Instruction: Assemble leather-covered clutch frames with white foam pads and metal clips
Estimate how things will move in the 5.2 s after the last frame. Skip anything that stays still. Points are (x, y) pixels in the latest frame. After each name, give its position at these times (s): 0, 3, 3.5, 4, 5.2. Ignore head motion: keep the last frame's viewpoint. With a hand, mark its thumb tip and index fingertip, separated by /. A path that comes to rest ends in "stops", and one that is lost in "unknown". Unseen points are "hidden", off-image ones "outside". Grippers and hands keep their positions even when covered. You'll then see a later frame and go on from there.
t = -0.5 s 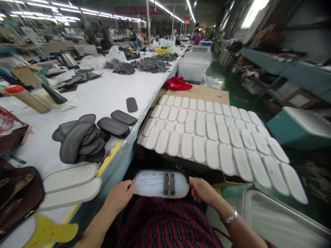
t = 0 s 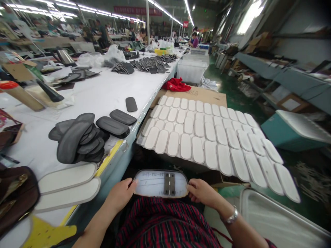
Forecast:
white oval foam pad: (68, 195) (77, 197) (78, 196) (72, 220) (169, 208)
left hand: (135, 181)/(132, 191) (73, 191)/(71, 178) (67, 195)/(73, 181) (66, 191)/(73, 178) (130, 203)/(140, 193)

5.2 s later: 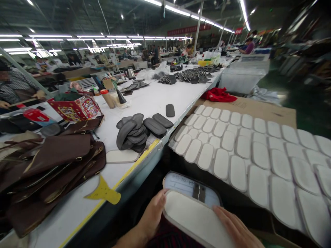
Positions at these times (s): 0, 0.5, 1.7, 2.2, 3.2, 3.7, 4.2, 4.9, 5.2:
white oval foam pad: (197, 219) (194, 193) (224, 181) (194, 192) (192, 191) (190, 190) (189, 191) (189, 190) (189, 193)
left hand: (164, 193)/(171, 190) (164, 181)/(167, 176) (166, 178)/(164, 187) (171, 180)/(171, 176) (179, 190)/(182, 178) (201, 221)/(210, 196) (195, 213)/(211, 197) (197, 222)/(210, 197) (199, 207)/(210, 199)
right hand: outside/(214, 209) (208, 210)/(205, 188) (257, 202)/(234, 190) (207, 209)/(207, 188) (202, 208)/(201, 187) (250, 196)/(245, 182) (231, 204)/(231, 213) (221, 202)/(222, 208) (217, 200)/(222, 209)

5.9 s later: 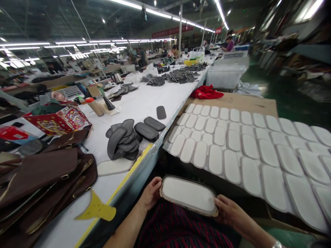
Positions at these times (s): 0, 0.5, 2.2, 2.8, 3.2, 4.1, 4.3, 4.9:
oval clutch frame with metal clip: (189, 196) (189, 196) (188, 202) (189, 199) (192, 198) (189, 197) (187, 196) (178, 191)
white oval foam pad: (189, 194) (189, 194) (188, 199) (189, 196) (192, 194) (188, 192) (187, 193) (178, 187)
left hand: (162, 182)/(162, 182) (169, 181)/(167, 169) (171, 184)/(179, 180) (168, 185)/(177, 181) (186, 203)/(190, 190) (198, 209)/(199, 210) (193, 207)/(196, 197) (171, 201)/(163, 176)
right hand: (215, 199)/(220, 207) (217, 198)/(218, 186) (176, 177)/(173, 182) (185, 175)/(187, 186) unknown

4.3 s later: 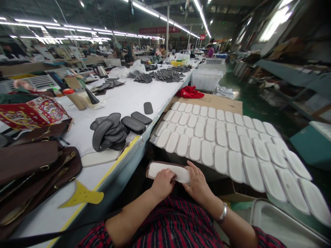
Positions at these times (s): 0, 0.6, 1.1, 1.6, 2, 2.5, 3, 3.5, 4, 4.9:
oval clutch frame with metal clip: (169, 174) (162, 172) (167, 178) (169, 178) (168, 177) (169, 183) (168, 177) (170, 172) stops
white oval foam pad: (169, 172) (162, 170) (166, 174) (169, 173) (167, 171) (168, 178) (168, 174) stops
yellow forked plastic tool: (83, 196) (83, 196) (83, 196) (83, 196) (82, 196) (102, 205) (202, 184) (201, 174) (200, 179) (199, 184)
left hand: (173, 181)/(176, 173) (155, 179)/(149, 162) (153, 178)/(148, 163) (131, 191)/(129, 177) (88, 207)/(92, 193) (99, 222)/(111, 206) (188, 211)/(194, 191) (188, 192)/(187, 162) (190, 192)/(189, 167) (189, 194)/(189, 162)
right hand: (186, 184)/(185, 170) (166, 187)/(165, 159) (156, 183)/(151, 158) (181, 186)/(172, 162) (177, 187)/(167, 160) (155, 179)/(153, 168) (199, 172)/(193, 171) (191, 163)/(194, 170) (190, 167)/(192, 172) (193, 171)/(193, 177)

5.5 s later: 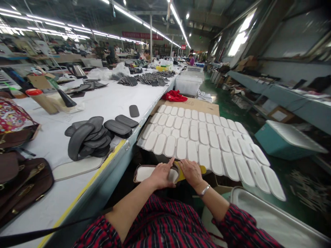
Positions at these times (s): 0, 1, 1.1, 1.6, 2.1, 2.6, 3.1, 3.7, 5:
oval clutch frame with metal clip: (157, 176) (159, 179) (159, 179) (160, 178) (157, 180) (154, 179) (156, 178) (161, 182) (151, 171)
white oval foam pad: (157, 174) (159, 177) (159, 178) (160, 178) (157, 177) (155, 177) (156, 177) (161, 180) (152, 171)
yellow forked plastic tool: (186, 170) (143, 157) (144, 158) (154, 162) (146, 179) (134, 204) (128, 198) (138, 201) (111, 219)
left hand: (174, 187)/(173, 158) (126, 167)/(141, 171) (129, 168)/(140, 171) (141, 168)/(145, 168) (141, 169)/(144, 167) (121, 173)/(135, 168) (134, 163)/(144, 165) (141, 164)/(144, 169) (88, 211)/(100, 201)
right hand: (181, 162)/(182, 165) (134, 163)/(141, 164) (135, 164)/(141, 164) (141, 167)/(147, 168) unknown

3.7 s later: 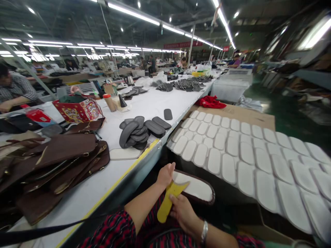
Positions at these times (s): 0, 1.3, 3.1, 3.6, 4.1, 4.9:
oval clutch frame with metal clip: (192, 188) (183, 174) (183, 174) (183, 174) (183, 174) hidden
white oval foam pad: (192, 186) (183, 174) (183, 174) (183, 174) (183, 174) hidden
yellow forked plastic tool: (170, 198) (144, 203) (111, 176) stops
brown oval leather piece with gray backing: (127, 133) (127, 133) (126, 135) (184, 203) (196, 190) (192, 184)
left hand: (173, 164)/(175, 169) (131, 189)/(138, 185) (114, 140)/(115, 136) (171, 197)/(179, 193) (169, 172)/(171, 173) (167, 169)/(165, 167)
right hand: (169, 193)/(169, 196) (145, 199)/(145, 207) unknown

